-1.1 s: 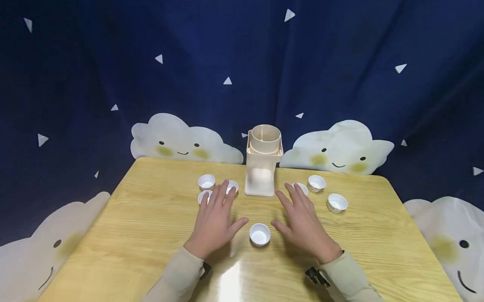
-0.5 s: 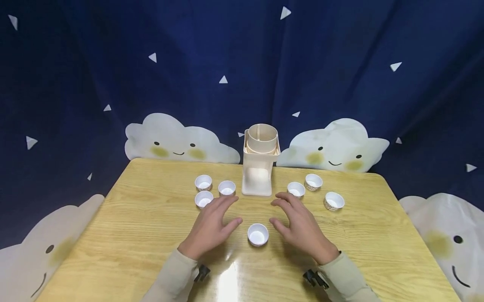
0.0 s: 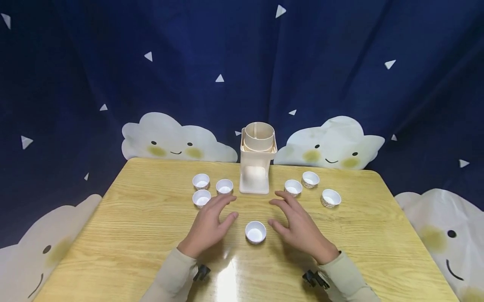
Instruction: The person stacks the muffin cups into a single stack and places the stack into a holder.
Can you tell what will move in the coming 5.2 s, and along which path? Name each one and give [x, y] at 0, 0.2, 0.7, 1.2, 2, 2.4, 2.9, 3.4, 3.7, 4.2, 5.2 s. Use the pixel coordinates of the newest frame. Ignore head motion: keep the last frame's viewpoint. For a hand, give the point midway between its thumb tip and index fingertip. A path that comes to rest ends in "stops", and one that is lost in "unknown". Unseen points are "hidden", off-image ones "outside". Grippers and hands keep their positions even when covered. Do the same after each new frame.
left hand: [239, 205] [238, 204] [238, 207] [237, 212] [232, 217] [234, 224] [234, 225] [234, 229] [230, 227] [225, 224] [212, 200]
right hand: [271, 211] [271, 211] [270, 211] [269, 212] [263, 226] [263, 228] [261, 231] [259, 232] [258, 231] [258, 230] [259, 223]

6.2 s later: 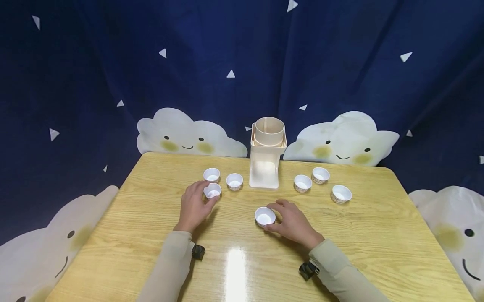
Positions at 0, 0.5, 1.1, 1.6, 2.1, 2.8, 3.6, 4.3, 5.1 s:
white paper muffin cup: [213, 191] [212, 191] [213, 191] [213, 191] [212, 191] [212, 192] [216, 192] [215, 192] [227, 195]
left hand: [216, 190] [216, 191] [215, 190] [217, 191] [215, 191] [214, 192] [217, 194] [217, 194] [229, 198]

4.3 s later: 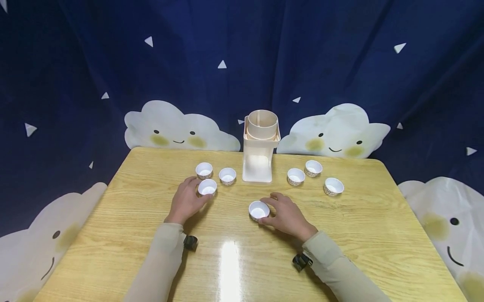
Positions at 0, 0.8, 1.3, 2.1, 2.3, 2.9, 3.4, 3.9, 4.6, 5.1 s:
white paper muffin cup: [207, 188] [220, 191] [228, 196] [240, 195] [244, 198] [253, 202] [256, 204] stops
left hand: [210, 190] [222, 193] [231, 195] [241, 195] [246, 198] [254, 202] [257, 204] stops

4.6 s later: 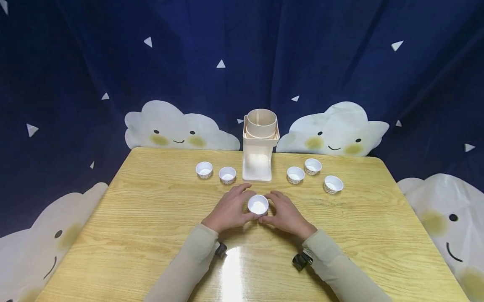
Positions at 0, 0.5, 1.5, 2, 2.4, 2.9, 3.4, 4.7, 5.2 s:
left hand: [260, 206] [259, 205] [257, 202] [255, 201] [253, 201] [245, 197] [232, 187] [223, 179] [227, 177]

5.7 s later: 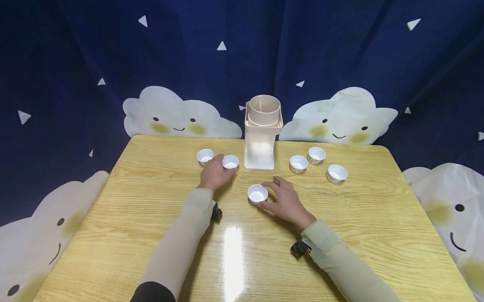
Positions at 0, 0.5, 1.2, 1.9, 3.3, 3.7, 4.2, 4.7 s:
white paper muffin cup: [231, 163] [233, 163] [232, 164] [231, 165] [245, 178] [247, 180] [253, 185] [254, 188]
left hand: [233, 165] [235, 167] [235, 168] [234, 167] [246, 181] [248, 182] [254, 186] [255, 189]

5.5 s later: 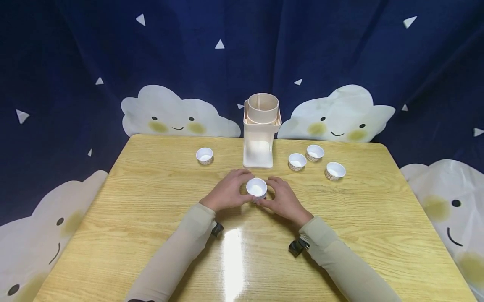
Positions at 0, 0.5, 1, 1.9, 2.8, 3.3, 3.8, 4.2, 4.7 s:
left hand: [259, 190] [258, 190] [253, 189] [229, 179] [204, 164] [202, 163] [202, 160] [202, 156] [203, 156]

